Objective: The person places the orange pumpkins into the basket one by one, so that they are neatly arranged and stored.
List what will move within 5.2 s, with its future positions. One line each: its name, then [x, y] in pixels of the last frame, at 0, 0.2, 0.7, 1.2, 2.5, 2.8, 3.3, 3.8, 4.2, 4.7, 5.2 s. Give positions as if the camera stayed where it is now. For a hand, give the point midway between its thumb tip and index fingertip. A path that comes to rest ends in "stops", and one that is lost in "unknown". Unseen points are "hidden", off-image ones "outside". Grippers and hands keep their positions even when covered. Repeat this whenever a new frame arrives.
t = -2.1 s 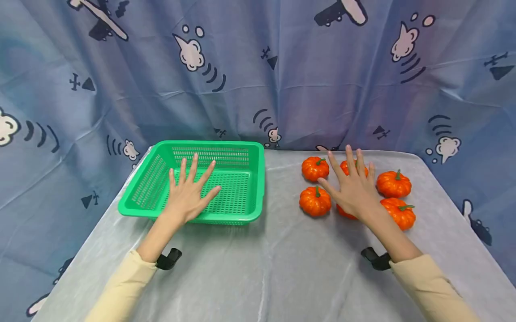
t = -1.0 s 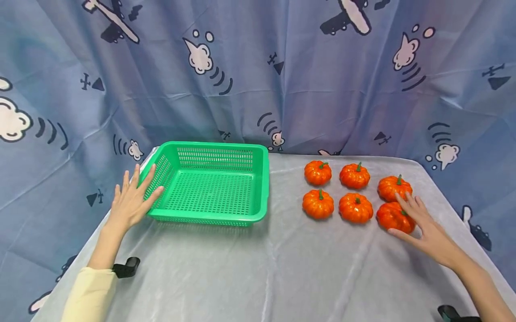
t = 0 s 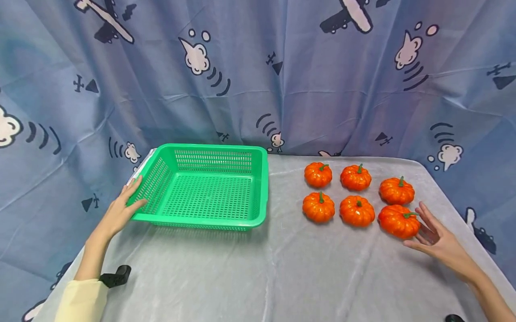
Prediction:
orange toy pumpkin: [399, 222] [399, 222] [399, 225] [406, 226] [358, 178] [333, 163] [302, 147] [276, 138] [249, 126] [211, 122] [188, 148]
right hand: [420, 220] [415, 220] [409, 222] [410, 222] [367, 176] [341, 160] [309, 146] [284, 136] [259, 125] [222, 122] [198, 147]

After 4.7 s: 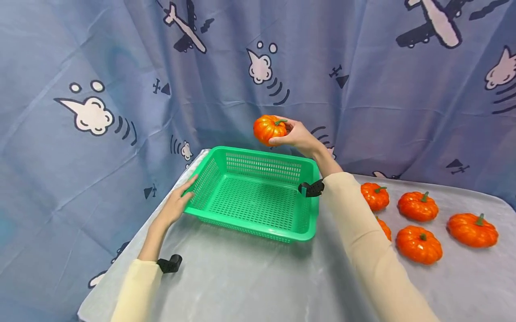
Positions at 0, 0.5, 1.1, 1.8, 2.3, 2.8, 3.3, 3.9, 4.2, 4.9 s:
orange toy pumpkin: [269, 130] [241, 152] [234, 172] [234, 180] [233, 181] [234, 181] [236, 183] [235, 181] [232, 180] [228, 180]
right hand: [278, 130] [250, 152] [242, 171] [241, 179] [241, 180] [243, 181] [247, 182] [250, 180] [247, 179] [242, 179]

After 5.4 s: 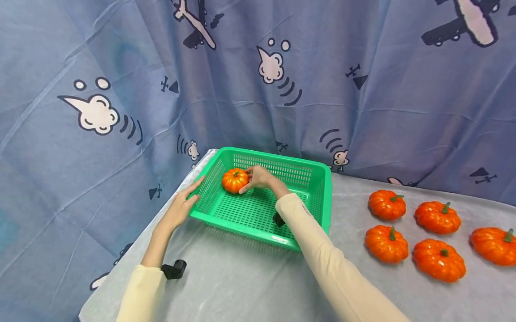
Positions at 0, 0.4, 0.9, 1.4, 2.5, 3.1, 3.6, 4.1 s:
right hand: [251, 181] [252, 182] [257, 178] [278, 163] [501, 238] outside [496, 275] [470, 262]

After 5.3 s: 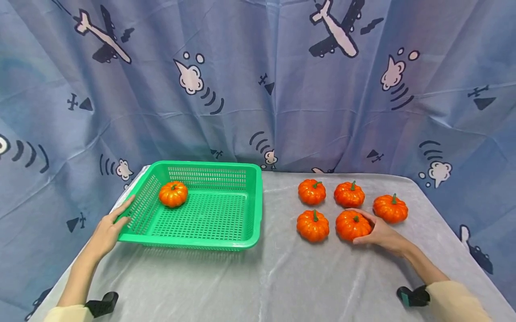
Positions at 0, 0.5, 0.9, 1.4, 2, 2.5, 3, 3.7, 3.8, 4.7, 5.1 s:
orange toy pumpkin: [353, 225] [355, 207] [334, 193] [292, 174] [251, 161] [212, 154] [180, 165] [159, 200] [158, 204] [165, 224] [168, 225]
right hand: [358, 224] [364, 204] [338, 191] [296, 173] [256, 161] [217, 154] [186, 166] [166, 200] [165, 204] [172, 226] [177, 225]

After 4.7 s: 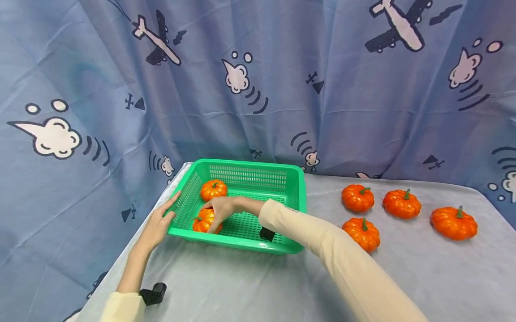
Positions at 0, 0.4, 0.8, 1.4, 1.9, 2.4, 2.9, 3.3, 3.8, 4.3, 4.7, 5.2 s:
right hand: [213, 224] [218, 224] [225, 224] [215, 225] [209, 221] [210, 222] [211, 221] [216, 216] [230, 202] [294, 189] [374, 216] [408, 230]

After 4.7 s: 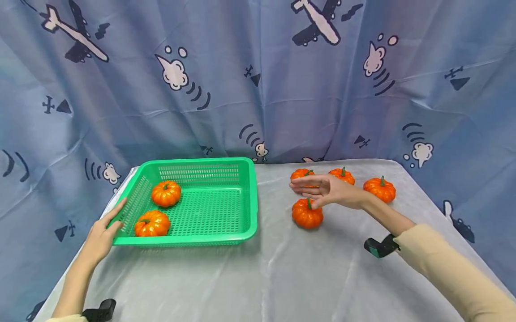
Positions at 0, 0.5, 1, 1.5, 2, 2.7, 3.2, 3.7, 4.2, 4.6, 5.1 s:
orange toy pumpkin: [307, 214] [307, 214] [307, 214] [296, 214] [295, 180] [225, 146] [184, 157] [194, 177] [201, 192] stops
right hand: [311, 194] [342, 203] [324, 208] [302, 214] [300, 180] [230, 147] [190, 157] [200, 176] [207, 188] [211, 191] [212, 192]

